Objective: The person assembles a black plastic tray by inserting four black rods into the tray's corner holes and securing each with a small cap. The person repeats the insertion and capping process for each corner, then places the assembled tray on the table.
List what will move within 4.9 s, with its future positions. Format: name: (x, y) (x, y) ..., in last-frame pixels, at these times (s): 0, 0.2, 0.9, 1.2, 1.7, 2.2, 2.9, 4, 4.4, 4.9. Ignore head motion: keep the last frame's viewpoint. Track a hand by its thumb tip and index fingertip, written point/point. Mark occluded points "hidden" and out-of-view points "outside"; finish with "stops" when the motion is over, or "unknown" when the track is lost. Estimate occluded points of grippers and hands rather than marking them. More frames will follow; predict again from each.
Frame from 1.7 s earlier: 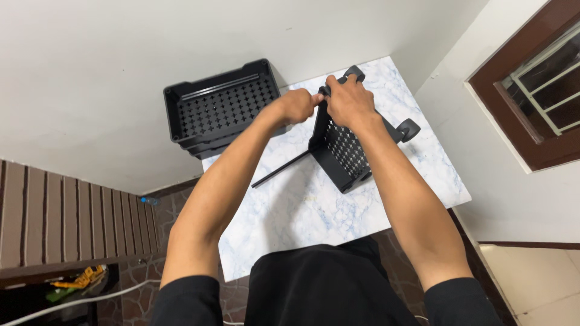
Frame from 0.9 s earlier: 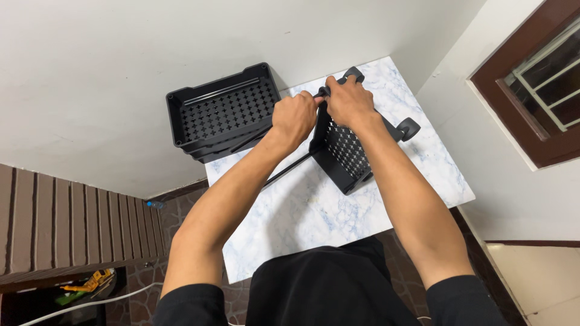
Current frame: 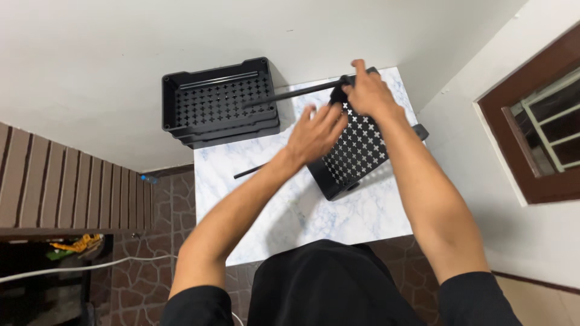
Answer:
black perforated tray with wheels: (355, 145) (365, 136) (374, 146) (353, 158) (348, 162) (354, 162) stops
black rod: (294, 93) (318, 78) (408, 63) (411, 88) (413, 91) (418, 97) stops
black rod: hidden hidden hidden hidden hidden hidden hidden (213, 92) (190, 83) (205, 119)
left hand: (334, 128)/(341, 116) (325, 153)/(324, 144) (318, 170)/(312, 170) (299, 173)/(292, 173) (295, 175)/(289, 178) (232, 227)/(232, 228) (197, 160)/(199, 159) (190, 104)/(192, 95) (166, 79)/(162, 71) (173, 127)/(177, 121)
right hand: (345, 88)/(356, 65) (366, 80)/(378, 62) (407, 104)/(413, 93) (392, 129)/(389, 120) (389, 142)/(398, 128) (296, 192)/(295, 189) (246, 150)/(246, 146) (234, 96)/(231, 88) (216, 92)/(218, 87) (211, 117)/(219, 110)

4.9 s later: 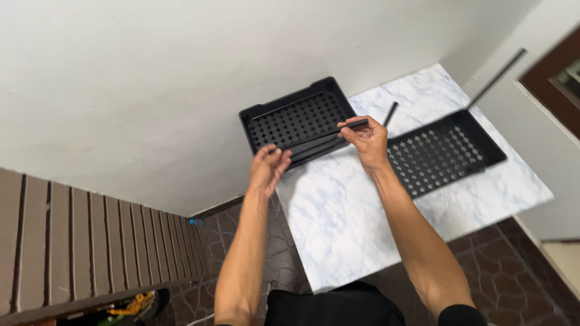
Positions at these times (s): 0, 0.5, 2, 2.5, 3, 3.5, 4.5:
black perforated tray with wheels: (440, 156) (440, 156) (440, 156) (440, 156) (440, 156) (440, 156) (457, 149)
black rod: (319, 136) (366, 184) (488, 155) (431, 145) (420, 154) (508, 182) (505, 147)
left hand: (278, 151)/(275, 145) (327, 196)/(330, 189) (438, 182)/(435, 172) (441, 181)/(436, 175) (439, 168)/(434, 167) (503, 180)/(519, 147) (516, 153)/(502, 142)
right hand: (342, 130)/(345, 122) (385, 186)/(388, 172) (530, 141)/(536, 126) (483, 138)/(476, 132) (493, 156)/(492, 157) (517, 180)/(514, 180) (526, 126)/(504, 138)

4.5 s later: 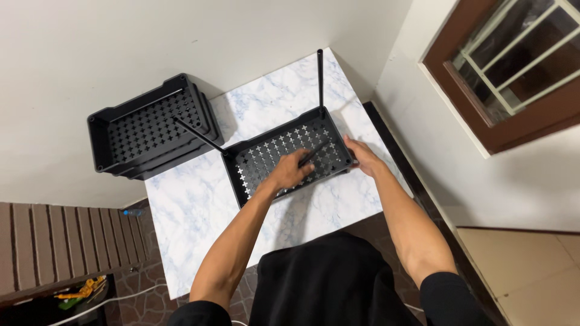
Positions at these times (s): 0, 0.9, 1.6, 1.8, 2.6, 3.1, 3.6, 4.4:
black perforated tray with wheels: (288, 156) (328, 110) (272, 131) (260, 132) (243, 145) stops
black rod: (321, 80) (275, 38) (189, 99) (180, 105) (187, 111) (188, 112) (186, 113) (192, 108)
black rod: (305, 159) (339, 141) (264, 172) (248, 175) (164, 203) (165, 202) (160, 202) (173, 201)
left hand: (311, 167)/(307, 154) (339, 157)/(338, 147) (270, 182)/(269, 172) (257, 186)/(254, 177) (173, 195)/(187, 185) (175, 195)/(189, 188) (175, 197)/(185, 190) (191, 186)/(193, 198)
right hand: (346, 134)/(338, 144) (355, 87)/(369, 89) (247, 127)/(280, 105) (235, 125)/(264, 114) (224, 125)/(241, 123) stops

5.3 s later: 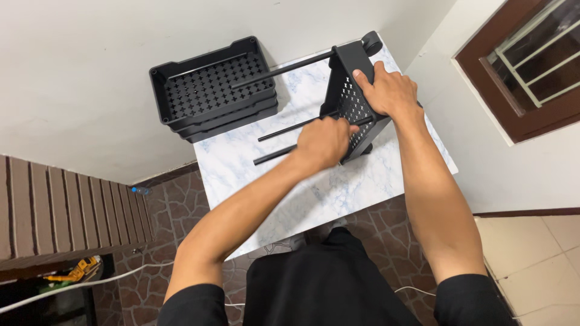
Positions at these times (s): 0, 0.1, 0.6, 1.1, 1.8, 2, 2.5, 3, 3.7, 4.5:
black perforated tray with wheels: (353, 103) (353, 102) (353, 101) (352, 104) (355, 103) (356, 104) (356, 105) (355, 106) (359, 110) (358, 118)
black rod: (282, 70) (282, 70) (282, 69) (282, 66) (285, 66) (285, 67) (286, 70) (287, 69) (293, 70) (376, 19)
black rod: (314, 140) (314, 141) (312, 142) (309, 139) (311, 139) (312, 139) (312, 140) (311, 140) (312, 141) (371, 109)
left hand: (355, 129)/(336, 137) (356, 133)/(336, 138) (357, 130)/(339, 135) (358, 124)/(338, 136) (358, 132)/(338, 136) (360, 120)/(338, 138) (363, 125)/(341, 130) (357, 129)/(340, 130) (353, 126)/(334, 127) (408, 112)/(402, 115)
right hand: (357, 73)/(378, 78) (357, 74)/(378, 80) (356, 73)/(377, 77) (355, 72)/(376, 76) (356, 74)/(376, 80) (357, 73)/(376, 81) (358, 75)/(376, 83) (357, 75)/(376, 81) (360, 77)/(378, 85) (394, 96)/(393, 88)

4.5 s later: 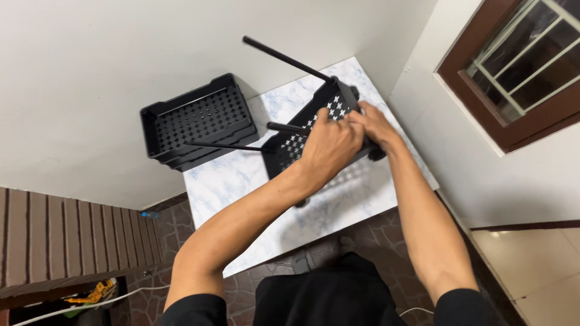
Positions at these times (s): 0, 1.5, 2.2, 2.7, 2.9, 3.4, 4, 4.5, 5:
black perforated tray with wheels: (313, 140) (327, 154) (322, 151) (319, 152) (320, 150) (321, 149) (323, 147) (328, 141) (328, 141)
black rod: (286, 59) (399, 58) stops
black rod: (313, 133) (400, 144) (388, 146) (387, 138) (387, 135) (387, 132) (391, 128) stops
left hand: (348, 133)/(342, 136) (425, 134)/(410, 144) (355, 179)/(377, 144) (371, 168)/(377, 138) (372, 166)/(377, 136) (374, 164)/(378, 134) (375, 164)/(377, 134) (411, 137)/(410, 112) (407, 117)/(417, 104)
right hand: (350, 116)/(352, 107) (380, 144)/(383, 133) (379, 161)/(378, 156) (378, 152)/(381, 149) (377, 151)/(382, 148) (376, 151)/(380, 146) stops

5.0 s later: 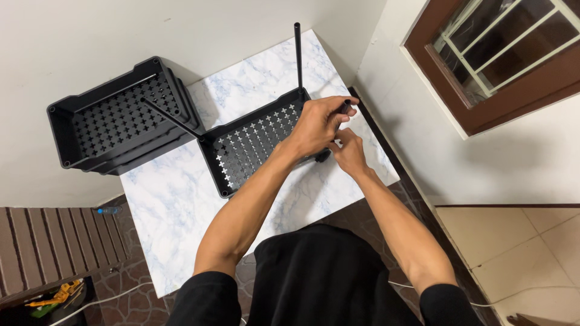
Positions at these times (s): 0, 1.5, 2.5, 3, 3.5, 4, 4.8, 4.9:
left hand: (345, 115)/(355, 100) (335, 118)/(344, 102) (334, 117)/(341, 106) (334, 121)/(342, 110) (331, 122)/(339, 110) (335, 118)/(340, 108) (336, 121)/(335, 108) (333, 123)/(334, 112)
right hand: (328, 144)/(331, 137) (329, 134)/(329, 125) (326, 136)/(326, 127) stops

